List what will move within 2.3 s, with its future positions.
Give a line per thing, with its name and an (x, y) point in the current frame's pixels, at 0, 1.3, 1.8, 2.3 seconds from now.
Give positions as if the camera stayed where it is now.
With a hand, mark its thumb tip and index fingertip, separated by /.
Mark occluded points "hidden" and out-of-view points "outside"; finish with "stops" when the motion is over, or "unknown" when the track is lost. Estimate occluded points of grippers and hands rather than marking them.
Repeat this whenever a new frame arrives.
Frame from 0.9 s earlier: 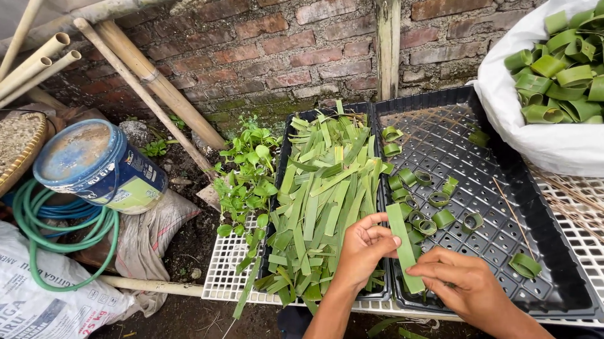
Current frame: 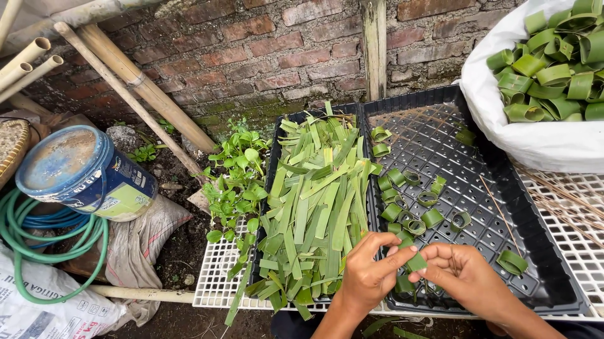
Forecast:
green banana leaf strip: (413, 259) (415, 240) (413, 246) (415, 251)
left hand: (397, 250)/(414, 247) (421, 253)/(420, 241) (418, 254)/(419, 249) (418, 258)/(420, 259)
right hand: (418, 267)/(412, 269) (425, 255)/(417, 256) (423, 262)/(420, 262) (446, 261)/(441, 253)

